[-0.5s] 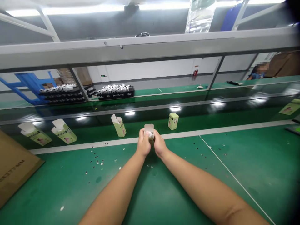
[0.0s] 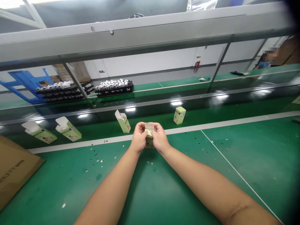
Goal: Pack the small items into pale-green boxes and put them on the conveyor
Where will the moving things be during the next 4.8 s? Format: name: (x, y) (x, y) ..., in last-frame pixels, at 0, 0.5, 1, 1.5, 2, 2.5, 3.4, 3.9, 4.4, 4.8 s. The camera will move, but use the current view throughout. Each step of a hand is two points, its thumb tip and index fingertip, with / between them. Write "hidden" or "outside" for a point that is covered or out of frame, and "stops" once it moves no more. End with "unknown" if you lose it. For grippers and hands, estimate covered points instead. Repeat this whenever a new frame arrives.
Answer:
pale-green carton: (149, 137) (144, 146) (144, 148) (169, 117) (179, 117) stops
pale-green carton: (124, 122) (124, 122) (124, 122) (141, 120) (150, 131) (147, 135) (144, 137) stops
left hand: (148, 132)/(148, 127) (149, 133)/(150, 133) (147, 132)/(148, 132) (143, 120)/(133, 116) (146, 129)/(147, 124) (142, 131)/(148, 129) (140, 132)/(147, 128) (147, 132)/(150, 128) stops
right hand: (151, 131)/(150, 127) (153, 135)/(150, 132) (151, 134)/(149, 133) (169, 117)/(171, 111) (156, 124)/(151, 121) (152, 128)/(153, 126) (154, 124)/(153, 127) (153, 126)/(154, 128) (155, 130)/(156, 126) (150, 132)/(149, 135)

